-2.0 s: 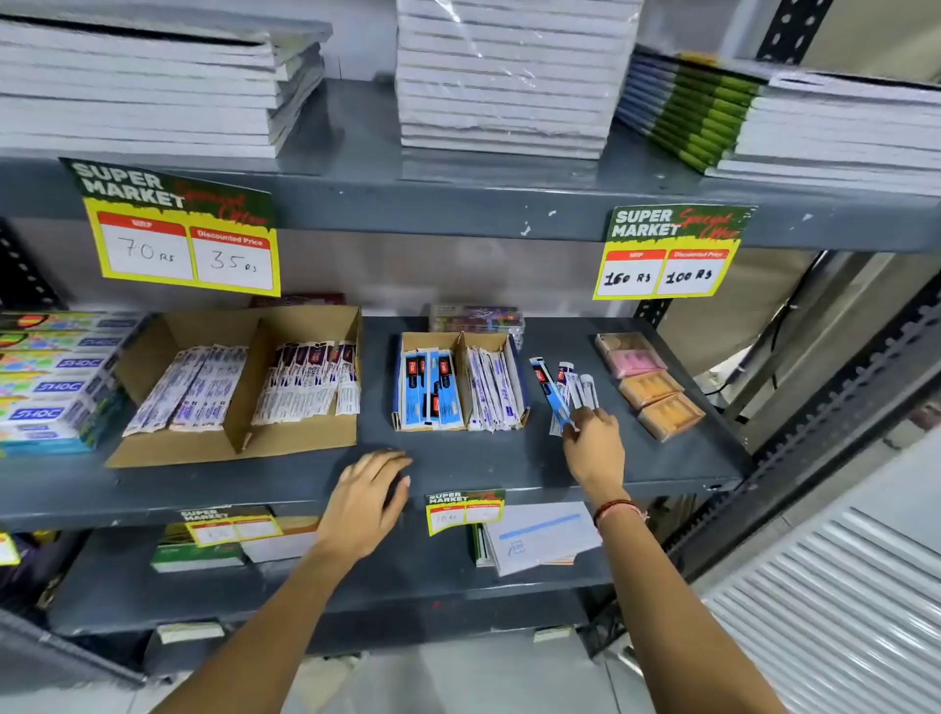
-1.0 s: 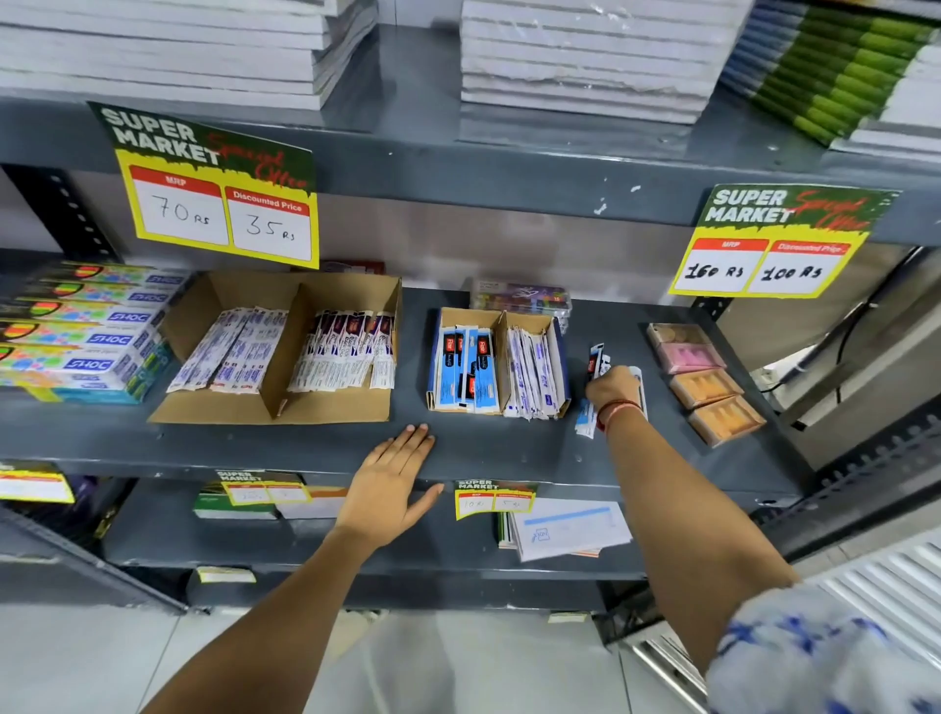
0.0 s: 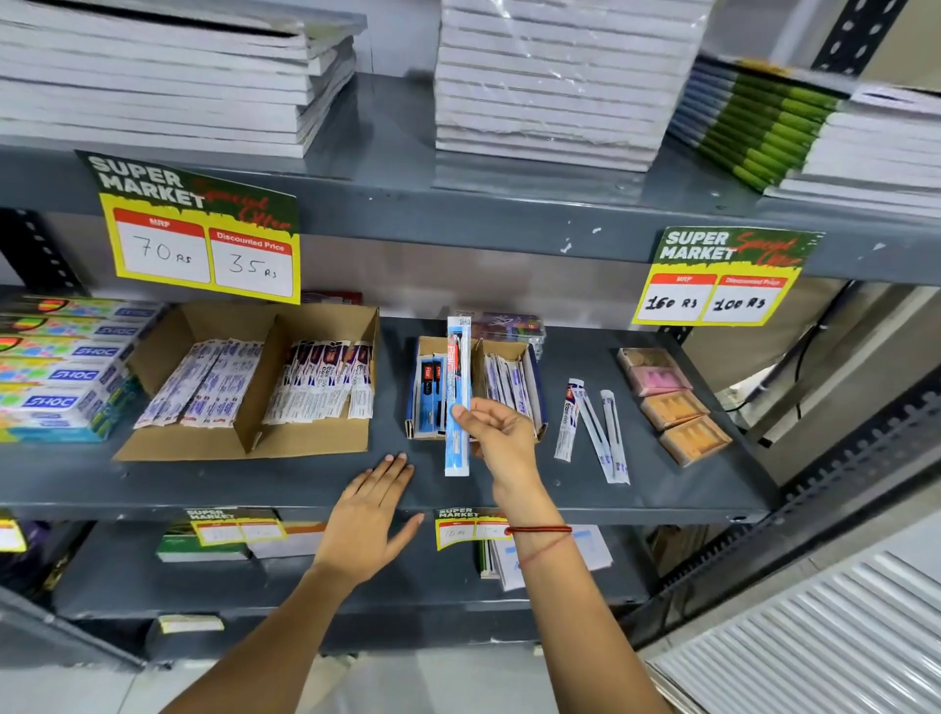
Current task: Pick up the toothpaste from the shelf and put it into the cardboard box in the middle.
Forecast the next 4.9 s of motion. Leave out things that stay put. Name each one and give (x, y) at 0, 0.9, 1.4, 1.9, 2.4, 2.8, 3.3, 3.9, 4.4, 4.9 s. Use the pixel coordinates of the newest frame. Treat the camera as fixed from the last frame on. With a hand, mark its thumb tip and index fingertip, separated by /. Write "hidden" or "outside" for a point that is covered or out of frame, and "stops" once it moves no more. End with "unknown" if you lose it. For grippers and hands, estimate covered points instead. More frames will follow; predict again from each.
right hand: (454, 415)/(459, 408) (467, 377)/(463, 371) (473, 380)/(463, 372) (454, 401)/(445, 402) (456, 392)/(441, 397) (454, 390)/(448, 396) (444, 387)/(441, 392) (440, 364)/(449, 356) (458, 396)/(448, 390) (481, 384)/(469, 371)

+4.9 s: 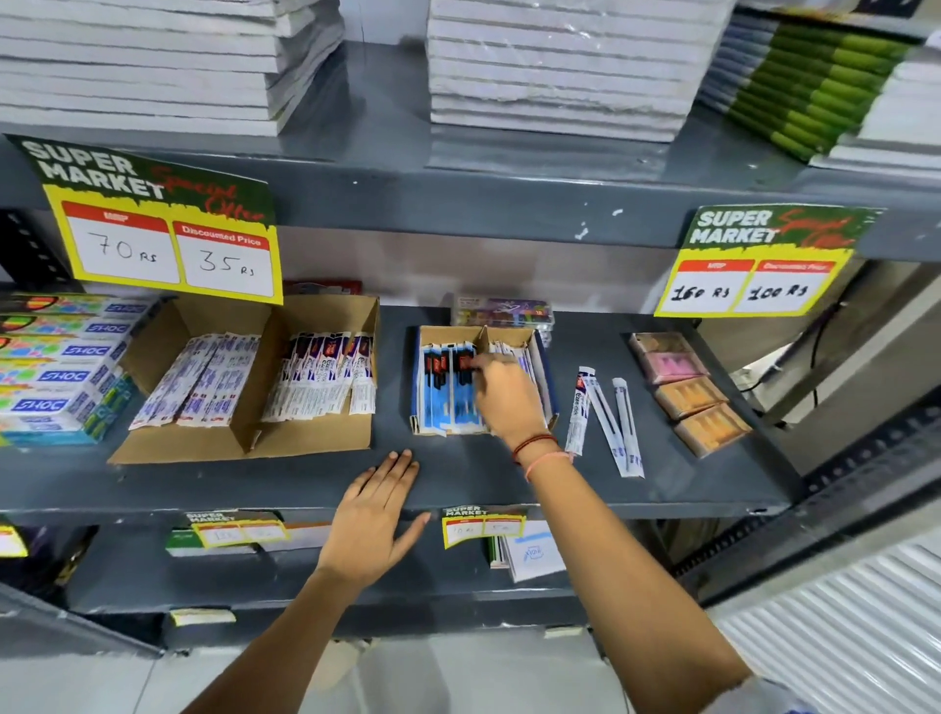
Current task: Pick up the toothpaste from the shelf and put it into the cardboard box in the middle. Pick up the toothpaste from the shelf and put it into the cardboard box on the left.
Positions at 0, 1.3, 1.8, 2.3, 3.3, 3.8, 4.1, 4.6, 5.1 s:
blue toothpaste packet: (607, 423) (578, 418) (483, 383) (459, 378) (466, 387) stops
white toothpaste packet: (628, 425) (628, 425) (628, 425) (628, 425) (628, 416) (627, 421) (631, 408) (589, 408) (531, 409)
left hand: (428, 503)/(411, 471) (428, 502)/(406, 478) (437, 527)/(411, 473) (435, 525)/(414, 464) (434, 515)/(408, 471) (438, 515)/(411, 471) (437, 516)/(410, 472) (435, 518)/(411, 476) (429, 521)/(410, 468)
right hand: (488, 377)/(475, 363) (577, 426)/(573, 422) (493, 388)/(487, 386) (462, 383)/(461, 380) (618, 410)/(629, 405) (629, 429)/(632, 419) (625, 421)/(631, 427) (581, 420)/(573, 410) (523, 424)/(526, 415)

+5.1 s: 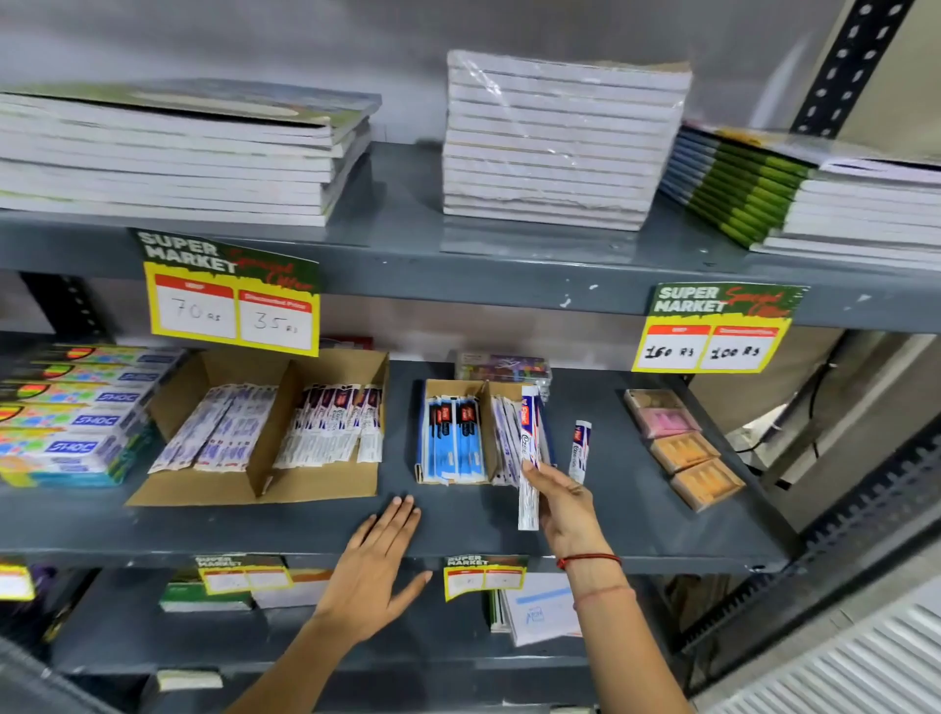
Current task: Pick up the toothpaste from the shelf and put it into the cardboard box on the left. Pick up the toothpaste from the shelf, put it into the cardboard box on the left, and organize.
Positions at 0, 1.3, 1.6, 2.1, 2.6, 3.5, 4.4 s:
white toothpaste packet: (528, 458) (357, 414) (360, 415) (358, 420) (367, 424) stops
white toothpaste packet: (578, 455) (578, 455) (578, 455) (578, 455) (576, 453) (573, 450) (456, 445)
left hand: (429, 569)/(411, 516) (347, 559)/(319, 505) (347, 559)/(318, 501) (360, 558)/(328, 500) (366, 551)/(333, 498) (372, 556)/(335, 498) (371, 557)/(339, 491)
right hand: (520, 473)/(523, 464) (350, 434)/(346, 425) (351, 427)/(348, 419) (363, 426)/(355, 413) (554, 431)/(548, 430) (574, 468)/(583, 470) (448, 475)/(447, 470)

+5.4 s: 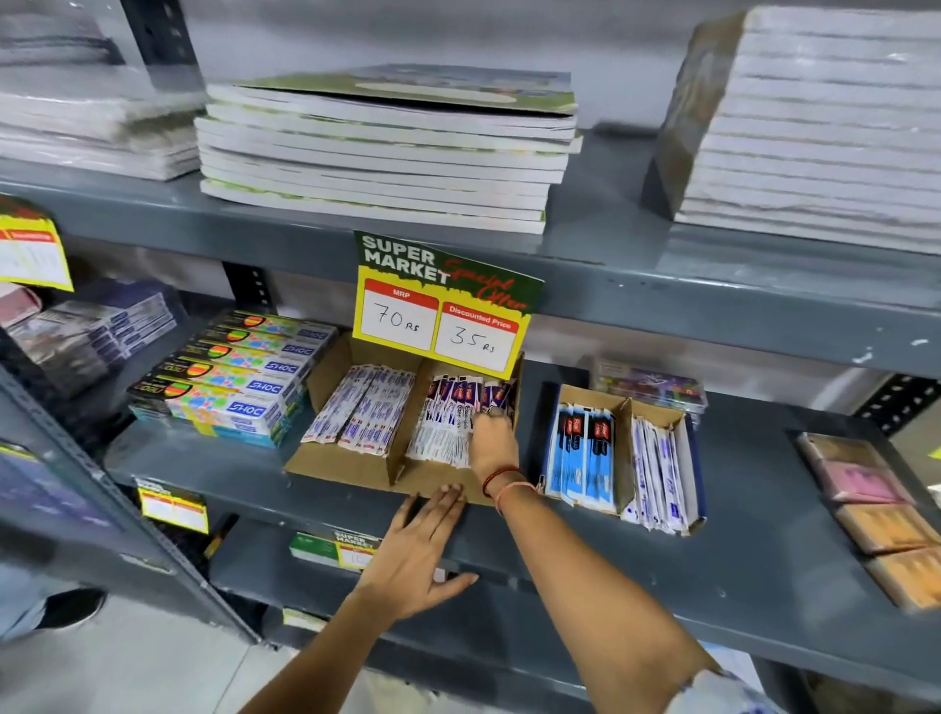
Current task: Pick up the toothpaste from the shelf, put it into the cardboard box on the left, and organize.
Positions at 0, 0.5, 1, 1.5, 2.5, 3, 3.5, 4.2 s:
left hand: (476, 573)/(456, 503) (458, 435)/(458, 402) (456, 433)/(474, 401) (481, 420)/(490, 396) (451, 452)/(459, 422) (432, 437)/(440, 431) (426, 444)/(434, 440) (447, 467)/(453, 423)
right hand: (487, 435)/(475, 426) (474, 458)/(477, 425) (494, 474)/(484, 427) (498, 499)/(491, 453) (483, 471)/(473, 440) (463, 465)/(449, 429) (473, 468)/(451, 439) (505, 468)/(489, 424)

